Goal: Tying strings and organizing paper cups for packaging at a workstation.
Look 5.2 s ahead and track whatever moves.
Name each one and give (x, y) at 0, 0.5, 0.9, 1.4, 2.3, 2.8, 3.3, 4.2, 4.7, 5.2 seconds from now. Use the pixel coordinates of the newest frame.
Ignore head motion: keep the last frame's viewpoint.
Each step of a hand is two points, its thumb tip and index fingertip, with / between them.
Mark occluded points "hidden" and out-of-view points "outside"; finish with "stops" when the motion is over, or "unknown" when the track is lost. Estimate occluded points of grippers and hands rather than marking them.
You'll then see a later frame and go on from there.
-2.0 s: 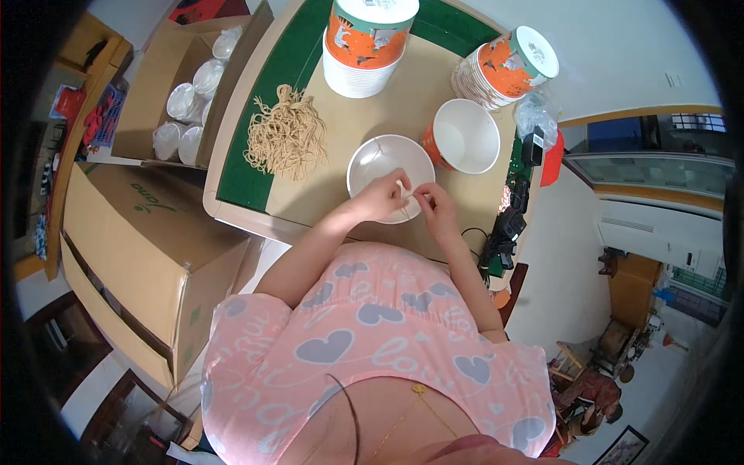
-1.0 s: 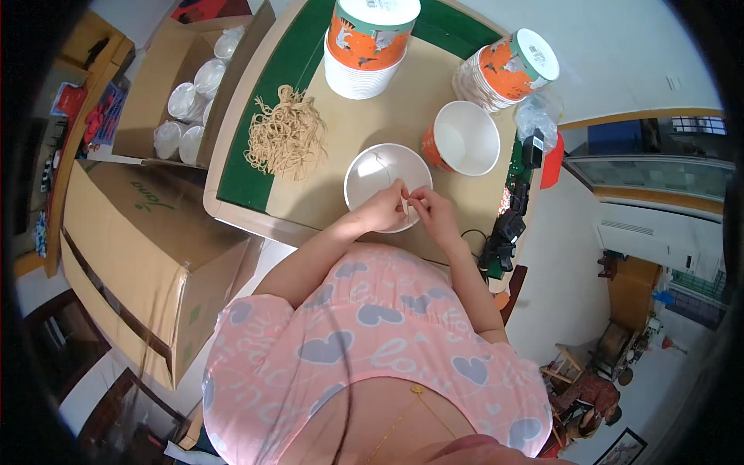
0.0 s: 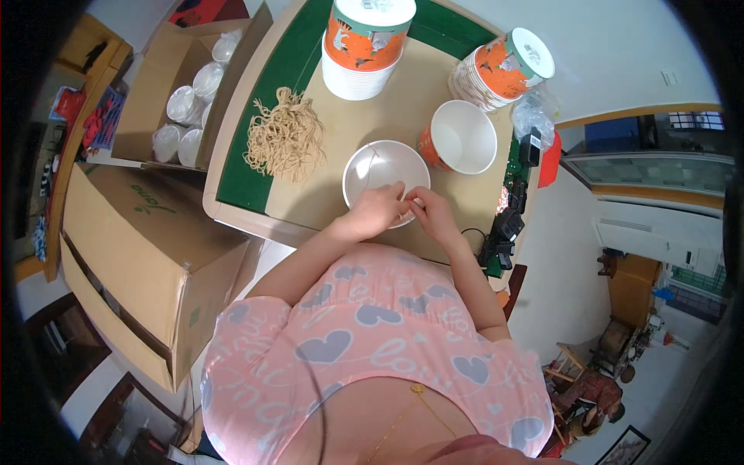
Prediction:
orange paper cup with white interior: (386, 180) (386, 178) (379, 175) (378, 174) (379, 174) (379, 175) (378, 174) (376, 184) stops
left hand: (397, 213)/(400, 210) (406, 202)/(406, 208) (408, 196)/(407, 206) (404, 192)/(404, 197) (400, 200)/(401, 196) (400, 199)/(401, 194) (396, 198)/(396, 193) (393, 202)/(394, 200) (393, 199)/(394, 192) (394, 190)/(391, 188)

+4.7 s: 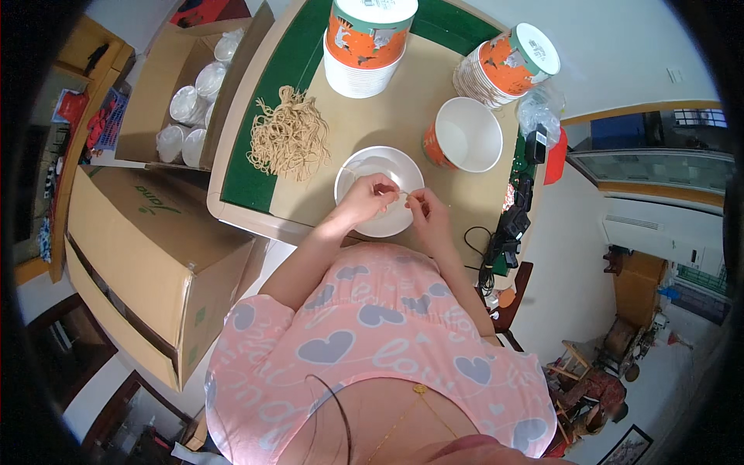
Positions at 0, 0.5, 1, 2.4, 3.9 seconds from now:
orange paper cup with white interior: (379, 188) (378, 187) (376, 181) (371, 206) (532, 53)
tan twine string: (402, 194) (403, 194) (414, 190) (422, 197) hidden
left hand: (397, 197)/(399, 191) (399, 189)/(396, 187) (412, 189)/(406, 186) (402, 198)/(406, 189) (491, 59)/(513, 37)
right hand: (410, 200)/(411, 200) (410, 204)/(410, 201) (413, 194)/(416, 191) (432, 200)/(432, 195) (562, 89)/(567, 73)

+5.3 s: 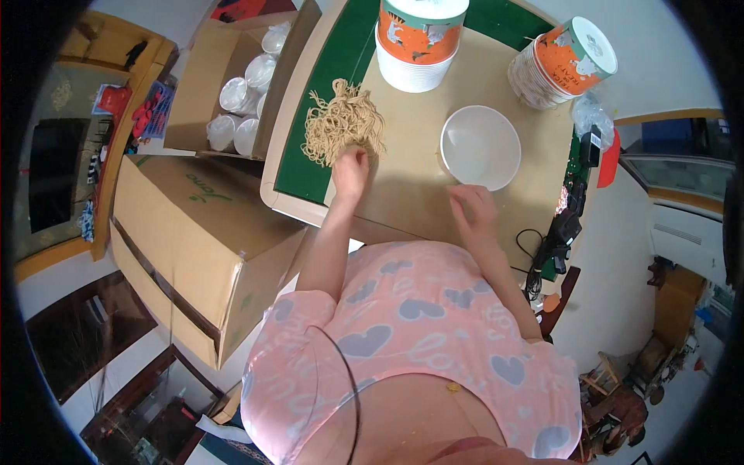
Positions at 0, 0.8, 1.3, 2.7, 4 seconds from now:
tan twine string: hidden hidden (348, 160) (395, 154) (448, 211)
left hand: (364, 156)/(362, 153) (369, 137)/(369, 134) (353, 161)/(352, 158) (398, 139)/(403, 139) (439, 215)/(433, 216)
right hand: (456, 200)/(454, 190) (472, 227)/(468, 219) (488, 227)/(486, 221) (465, 203)/(447, 197) (468, 213)/(451, 223)

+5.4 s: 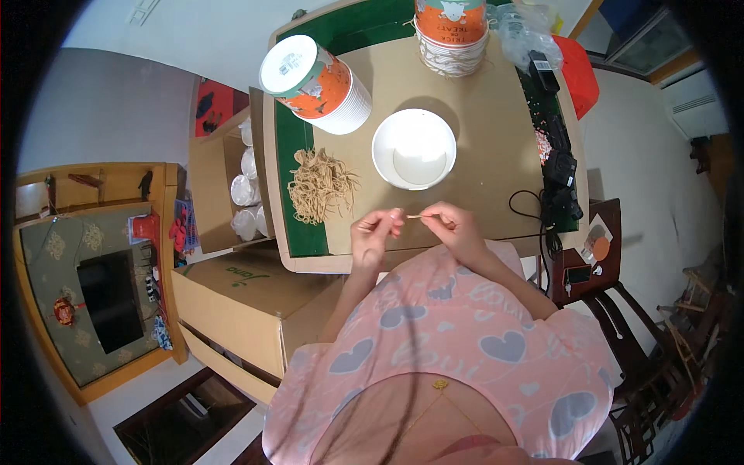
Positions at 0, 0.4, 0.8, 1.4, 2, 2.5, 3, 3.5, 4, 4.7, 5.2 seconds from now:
orange paper cup with white interior: (414, 149) (414, 149) (414, 149) (414, 149) (414, 149) (414, 149) (414, 149) (414, 149) (414, 143) (405, 154) (382, 146)
tan twine string: (412, 216) (411, 225) (414, 226) (416, 231) (418, 229) (420, 228) (421, 228) (427, 194) (433, 163) (432, 162) (419, 166)
left hand: (394, 212)/(398, 215) (401, 209)/(408, 237) (410, 220)/(413, 238) (414, 232)/(413, 236) (413, 226)/(415, 238) (418, 233)/(412, 234) (416, 224)/(422, 238) (421, 229)/(416, 225) (415, 167)/(413, 162) (413, 187)/(424, 164) (405, 168)/(408, 156)
right hand: (425, 222)/(424, 218) (425, 225)/(425, 221) (425, 227)/(425, 225) (424, 233)/(424, 229) (426, 231)/(426, 227) (426, 231)/(426, 229) (428, 228)/(428, 226) (430, 226)/(432, 222) (439, 167)/(444, 163) (436, 165)/(439, 162) (422, 167)/(423, 165)

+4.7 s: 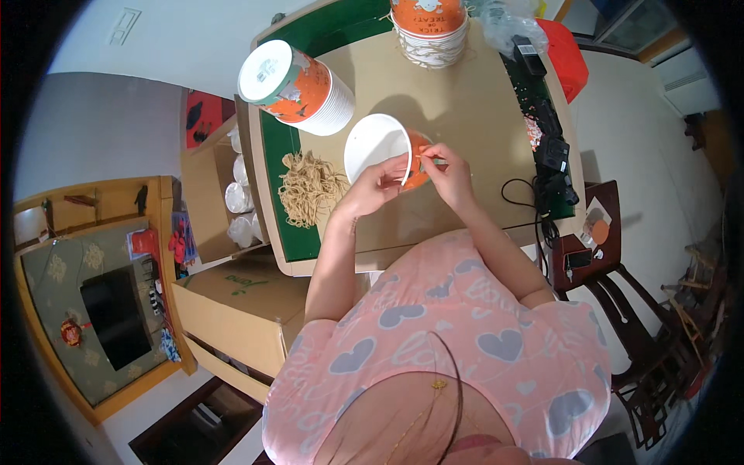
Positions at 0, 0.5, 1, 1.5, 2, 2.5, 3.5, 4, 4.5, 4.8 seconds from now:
orange paper cup with white interior: (388, 151) (365, 146) (368, 144) (373, 151) (376, 159) (377, 179) (393, 156) (400, 157) stops
tan twine string: (417, 157) (404, 162) (403, 154) (417, 155) (421, 165) (420, 164) (425, 179) (440, 159) stops
left hand: (400, 184)/(409, 160) (391, 165)/(393, 152) (393, 163)/(397, 150) (406, 165)/(411, 152) (413, 163)/(413, 162) (416, 168)/(416, 169) (411, 197)/(415, 193) (431, 156)/(433, 148) (439, 147)/(442, 161) (437, 147)/(438, 158)
right hand: (422, 159)/(425, 156) (407, 162)/(409, 160) (407, 157)/(411, 153) (419, 157)/(421, 155) (434, 162)/(432, 154) (424, 166)/(416, 144) (428, 164)/(411, 143) (448, 160)/(443, 145) (452, 162)/(452, 158) (450, 162)/(449, 158)

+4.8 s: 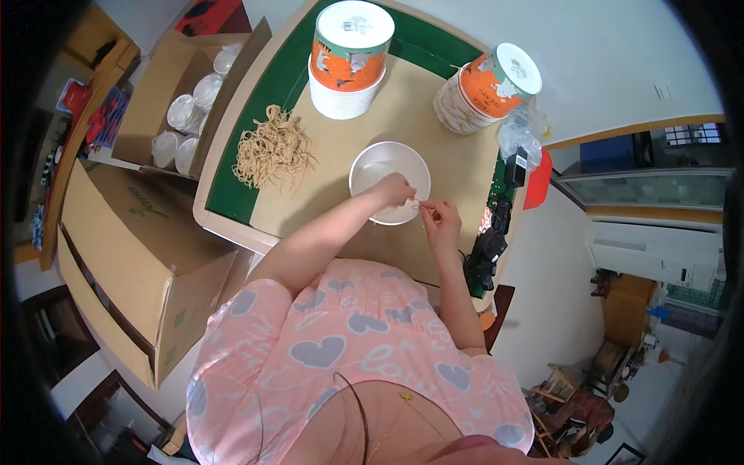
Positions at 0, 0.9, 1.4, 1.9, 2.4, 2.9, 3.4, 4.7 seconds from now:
left hand: (416, 190)/(408, 199) (414, 207)/(413, 210) (411, 212)/(410, 209) (408, 202)/(407, 201) (409, 201)/(408, 202) (410, 202)/(408, 203) (410, 206)/(408, 204) (406, 207)/(402, 204)

